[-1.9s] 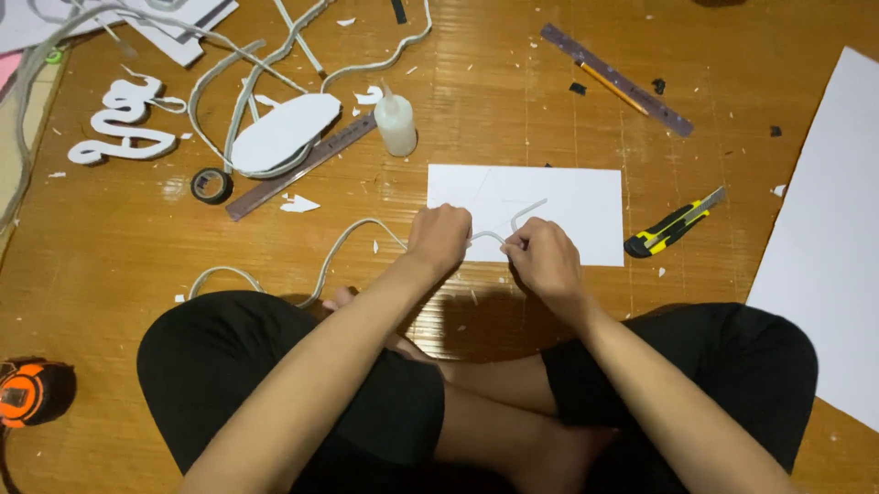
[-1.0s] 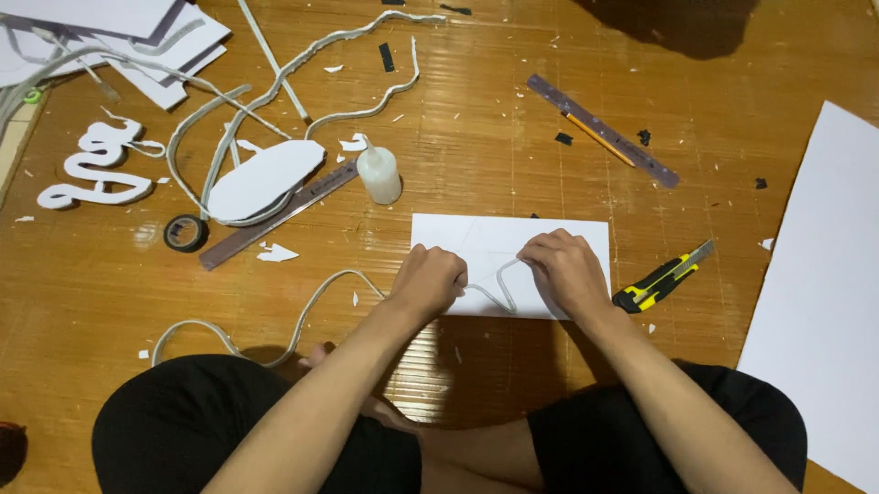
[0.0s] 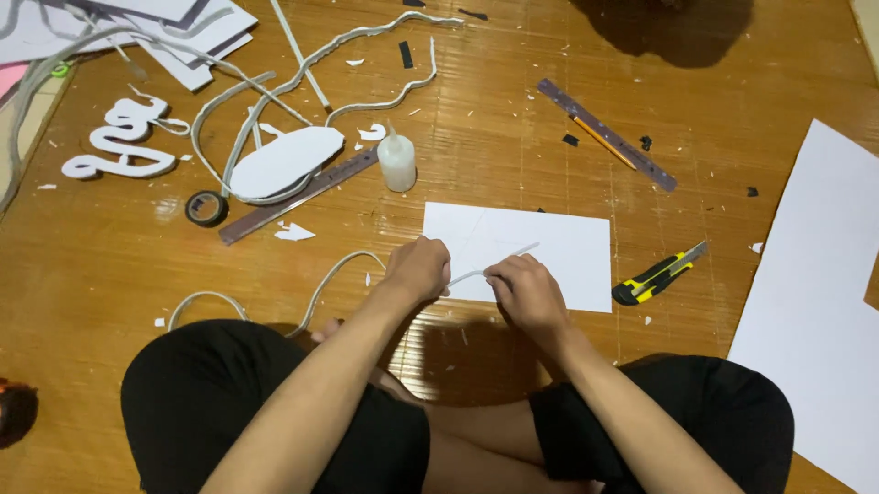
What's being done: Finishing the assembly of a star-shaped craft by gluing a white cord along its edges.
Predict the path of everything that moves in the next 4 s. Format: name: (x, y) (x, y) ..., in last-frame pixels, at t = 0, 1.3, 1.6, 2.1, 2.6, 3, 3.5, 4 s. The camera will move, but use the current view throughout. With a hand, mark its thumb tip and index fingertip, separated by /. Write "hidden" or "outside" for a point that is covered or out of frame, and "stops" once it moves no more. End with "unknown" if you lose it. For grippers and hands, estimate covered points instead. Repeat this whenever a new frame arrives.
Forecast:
long white cord: (382, 265) (384, 273) (395, 281) (395, 282) (390, 275) stops
left hand: (445, 279)/(443, 286) (445, 276)/(451, 282) (452, 274)/(456, 282) (462, 270)/(466, 275) (461, 276)/(461, 275) stops
right hand: (490, 281)/(487, 279) (517, 300)/(515, 287) (518, 292)/(511, 284) (496, 278)/(490, 275) (515, 288)/(510, 278) (508, 291)/(507, 278) (510, 289)/(506, 283) (515, 295)/(507, 292)

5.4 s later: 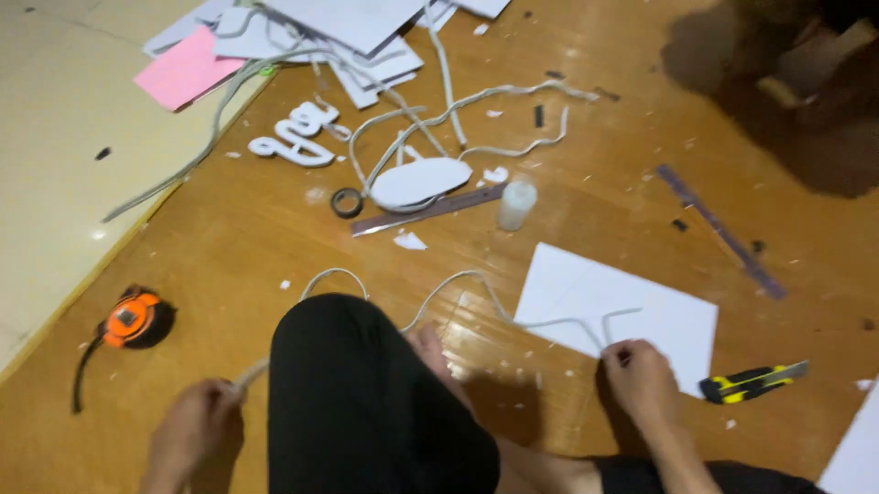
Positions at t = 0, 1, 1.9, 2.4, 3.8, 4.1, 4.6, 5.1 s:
long white cord: (474, 274) (514, 302) (500, 298) (513, 301) (504, 290) (509, 294) (503, 296) (514, 302)
left hand: (232, 400)/(231, 407) (441, 203)/(445, 182) (556, 332)/(554, 329) (552, 316)/(558, 318) (540, 319)/(545, 323) (544, 320)/(548, 324) (562, 319)/(565, 318) (565, 316)/(564, 317)
right hand: (611, 354)/(616, 362) (581, 400)/(602, 358) (612, 358)/(613, 346) (619, 356)/(617, 349) (616, 354)/(619, 341) (620, 353)/(617, 347) (605, 350)/(607, 332) (601, 336)/(610, 319)

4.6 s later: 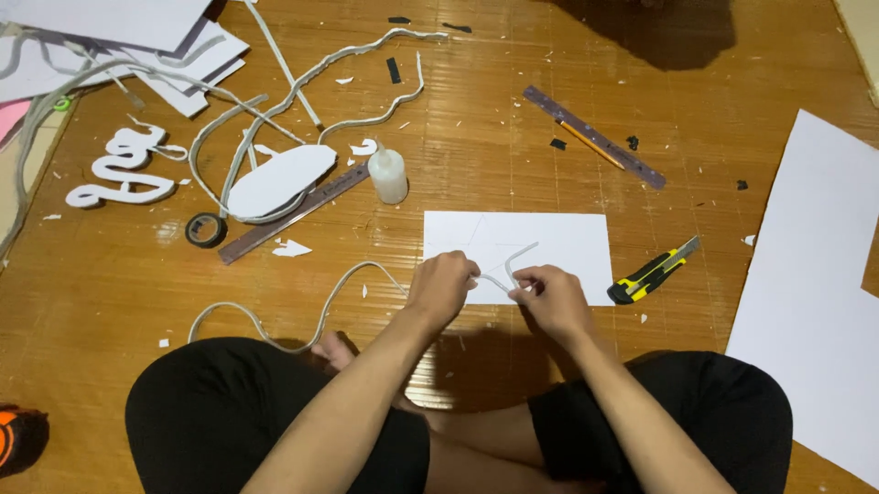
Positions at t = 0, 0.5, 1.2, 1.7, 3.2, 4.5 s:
long white cord: (397, 284) (410, 287) (412, 293) (413, 291) (389, 273) (378, 242)
left hand: (471, 282)/(475, 279) (476, 276)/(476, 278) (477, 281)/(479, 283) (483, 281)/(483, 282) (445, 285)/(445, 292) (431, 261)/(437, 266)
right hand: (519, 298)/(517, 279) (510, 286)/(513, 268) (500, 285)/(502, 288) (518, 298)/(518, 297) (512, 297)/(513, 291) (499, 307)/(502, 309)

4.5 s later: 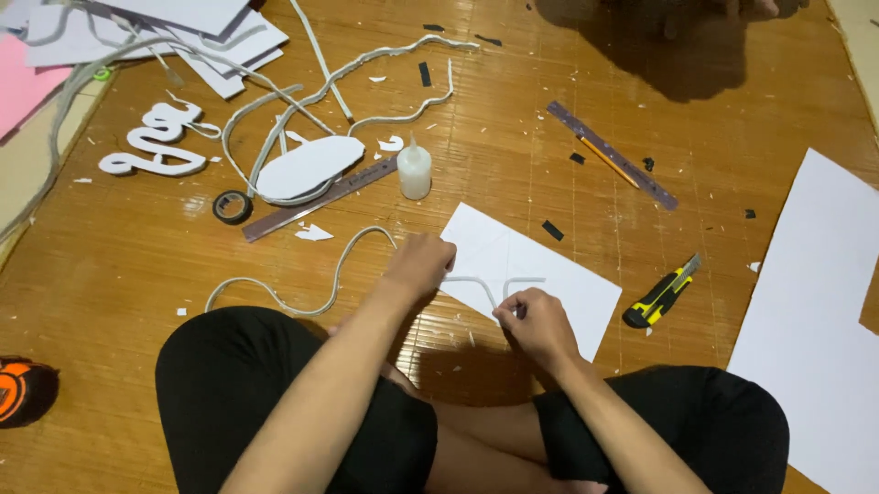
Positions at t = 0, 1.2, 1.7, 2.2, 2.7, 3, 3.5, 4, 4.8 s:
white rectangular foam board: (525, 279) (526, 276) (518, 251) (529, 245) (522, 230) (512, 232) stops
long white cord: (391, 242) (381, 249) (453, 324) (453, 312) (477, 306) (484, 309) (471, 304) (460, 301) (458, 302)
left hand: (437, 266)/(442, 271) (413, 286)/(422, 286) (446, 324)/(453, 321) (451, 270)/(445, 239) (482, 298)/(468, 262) (483, 312)/(473, 268) (463, 296)/(456, 274) (427, 239)/(391, 183) (396, 196)/(387, 166)
right hand: (501, 316)/(503, 318) (516, 317)/(512, 311) (537, 290)/(521, 284) (503, 312)/(509, 312) (564, 282)/(560, 270) (556, 280)/(555, 269) (533, 315)/(536, 300) (525, 311)/(528, 300) (544, 270)/(545, 262)

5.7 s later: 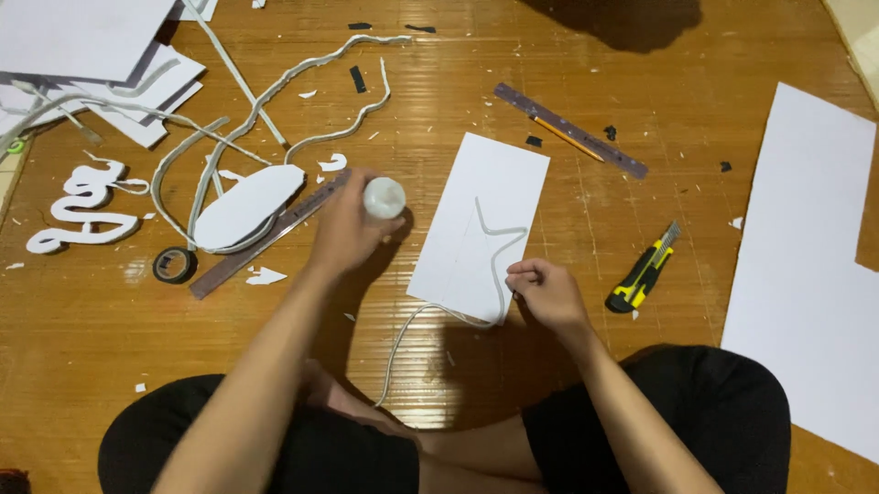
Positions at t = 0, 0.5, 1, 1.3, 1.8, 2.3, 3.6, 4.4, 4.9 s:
translucent glue bottle: (383, 199) (420, 263) (418, 263) (419, 264) (422, 267) (423, 267) (432, 273) stops
left hand: (406, 224)/(384, 180) (411, 282)/(423, 239) (403, 279)/(420, 241) (400, 282)/(419, 246) (402, 282)/(421, 246) (401, 280)/(422, 249) (415, 292)/(432, 258) stops

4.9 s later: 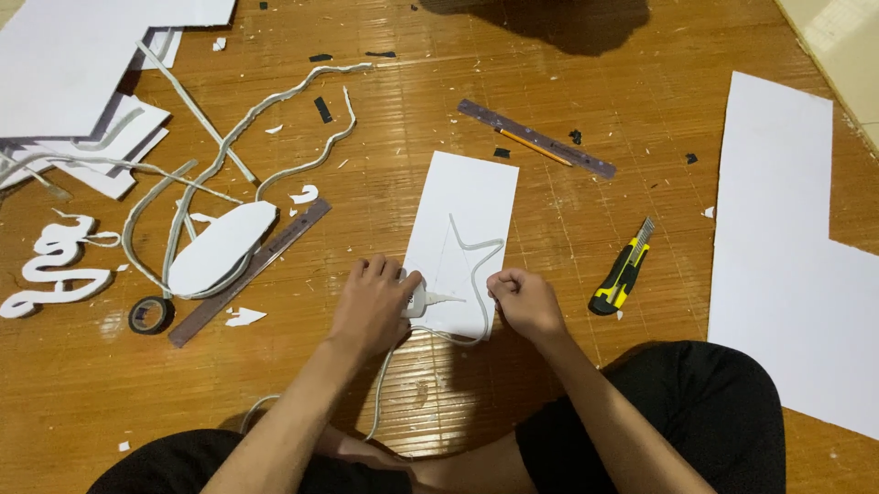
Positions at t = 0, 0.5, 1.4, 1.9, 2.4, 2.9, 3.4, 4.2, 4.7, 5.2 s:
translucent glue bottle: (415, 298) (419, 300) (422, 303) (353, 264) (356, 266) (356, 266) (354, 264) (229, 274) (241, 281) (237, 284)
left hand: (397, 316)/(411, 281) (403, 320)/(415, 284) (407, 320)/(422, 284) (378, 293)/(352, 250) (395, 345)/(379, 315) (435, 345)/(428, 329) (392, 282)/(355, 243) (276, 269)/(231, 272) (279, 287)/(219, 297) (301, 291)/(271, 309)
right hand: (496, 286)/(492, 291) (499, 285)/(491, 289) (498, 286)/(492, 292) (499, 287)/(494, 287) (501, 321)/(497, 291) (539, 298)/(528, 282) (531, 300)/(525, 287) (500, 322)/(495, 310) (496, 321)/(492, 307) (494, 319)/(490, 301)

